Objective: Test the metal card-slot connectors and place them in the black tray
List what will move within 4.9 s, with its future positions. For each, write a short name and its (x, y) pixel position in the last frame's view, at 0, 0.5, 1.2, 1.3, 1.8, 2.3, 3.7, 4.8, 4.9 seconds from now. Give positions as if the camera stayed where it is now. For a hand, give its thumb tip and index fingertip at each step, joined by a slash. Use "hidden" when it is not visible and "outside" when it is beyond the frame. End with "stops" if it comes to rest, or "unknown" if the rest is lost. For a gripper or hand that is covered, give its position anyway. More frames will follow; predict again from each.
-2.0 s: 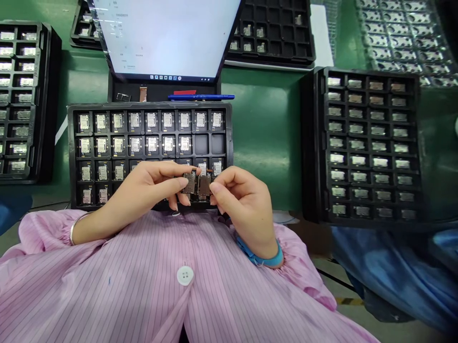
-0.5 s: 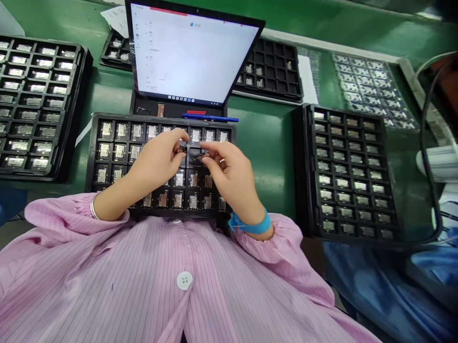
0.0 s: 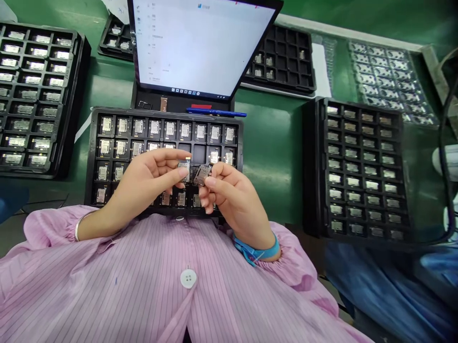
metal card-slot connector: (184, 170) (183, 181) (182, 184) (182, 184) (181, 184) (181, 184) (185, 150) hidden hidden
metal card-slot connector: (203, 174) (198, 183) (199, 184) (199, 184) (197, 184) (197, 186) (196, 155) hidden hidden
left hand: (191, 170)/(191, 156) (189, 183)/(192, 168) (176, 174)/(190, 170) (175, 174)/(190, 170) (175, 175)/(190, 170) (174, 178)/(190, 170) (182, 152)/(188, 145) (152, 151)/(154, 148) (151, 149)/(154, 144)
right hand: (203, 176)/(211, 180) (201, 181)/(208, 188) (203, 184)/(210, 192) (203, 183)/(210, 191) (203, 182)/(209, 190) (200, 185)/(209, 193) (204, 156)/(207, 163) (172, 152)/(168, 154) (172, 154)/(167, 152)

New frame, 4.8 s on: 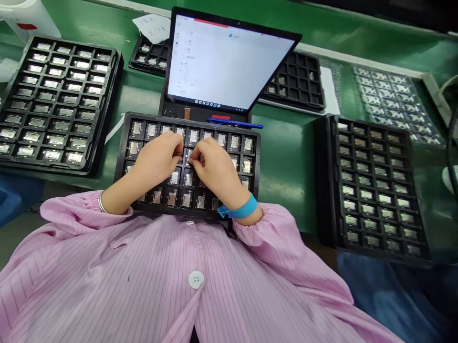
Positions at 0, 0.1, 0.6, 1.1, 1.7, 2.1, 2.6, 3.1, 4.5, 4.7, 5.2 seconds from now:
metal card-slot connector: (177, 154) (176, 155) (171, 161) (184, 177) (183, 181) (184, 185) (184, 185) (185, 186) (176, 156) stops
metal card-slot connector: (190, 156) (190, 157) (196, 161) (198, 178) (201, 181) (198, 185) (198, 184) (198, 185) (192, 158) stops
left hand: (178, 156)/(180, 153) (178, 154)/(181, 149) (173, 165)/(168, 160) (186, 177)/(181, 171) (184, 180)/(187, 172) (183, 181)/(190, 173) (182, 180)/(188, 174) (181, 179)/(188, 175) (171, 149)/(170, 141) (145, 147)/(146, 141) (146, 152)/(147, 148)
right hand: (196, 158)/(191, 159) (195, 160)/(191, 158) (199, 160)/(196, 162) (198, 180)/(207, 184) (201, 184)/(211, 191) (199, 186)/(210, 191) (199, 186)/(209, 192) (200, 185)/(209, 193) (195, 158)/(200, 164) (183, 159)/(183, 160) (166, 154)/(160, 152)

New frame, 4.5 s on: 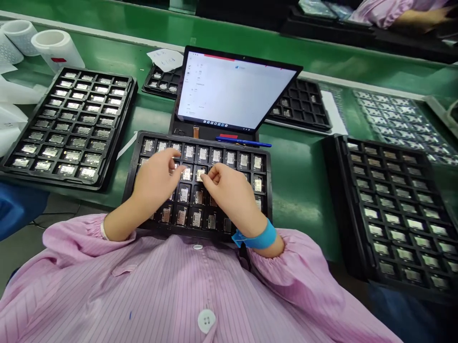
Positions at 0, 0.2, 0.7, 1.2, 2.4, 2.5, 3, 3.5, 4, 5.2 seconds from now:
metal card-slot connector: (158, 167) (158, 167) (155, 169) (175, 188) (184, 194) (184, 193) (183, 194) (181, 195) (178, 195) (156, 170)
metal card-slot connector: (172, 169) (172, 169) (170, 168) (187, 191) (197, 194) (196, 193) (195, 194) (193, 195) (190, 196) (170, 171)
left hand: (181, 166)/(179, 158) (154, 164)/(156, 158) (156, 168)/(157, 164) (177, 187)/(168, 185) (183, 193)/(189, 185) (183, 193)/(190, 185) (181, 194)/(190, 184) (179, 194)/(185, 184) (177, 194)/(182, 186) (143, 170)/(144, 163)
right hand: (204, 175)/(209, 182) (192, 176)/(192, 177) (175, 171)/(169, 169) (190, 187)/(195, 194) (200, 191)/(207, 200) (198, 191)/(206, 200) (197, 191)/(204, 201) (196, 192)/(202, 203) (194, 193)/(200, 204) (166, 184)/(162, 177)

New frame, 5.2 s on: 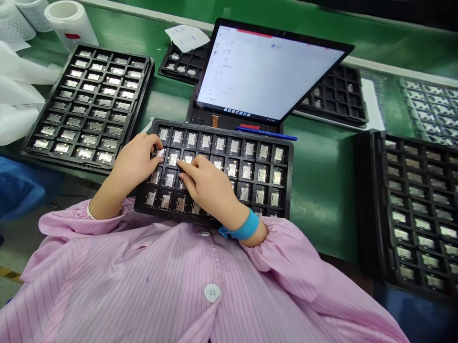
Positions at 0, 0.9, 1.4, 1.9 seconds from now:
metal card-slot connector: (160, 154) (220, 172) (215, 180) (223, 186)
metal card-slot connector: (164, 134) (163, 135) (163, 136) (196, 175)
left hand: (160, 158)/(161, 151) (180, 151)/(180, 148) (163, 138)/(163, 133) (197, 169)/(187, 164)
right hand: (183, 174)/(178, 167) (218, 175)/(229, 177) (217, 179)/(215, 170) (226, 182)/(228, 190)

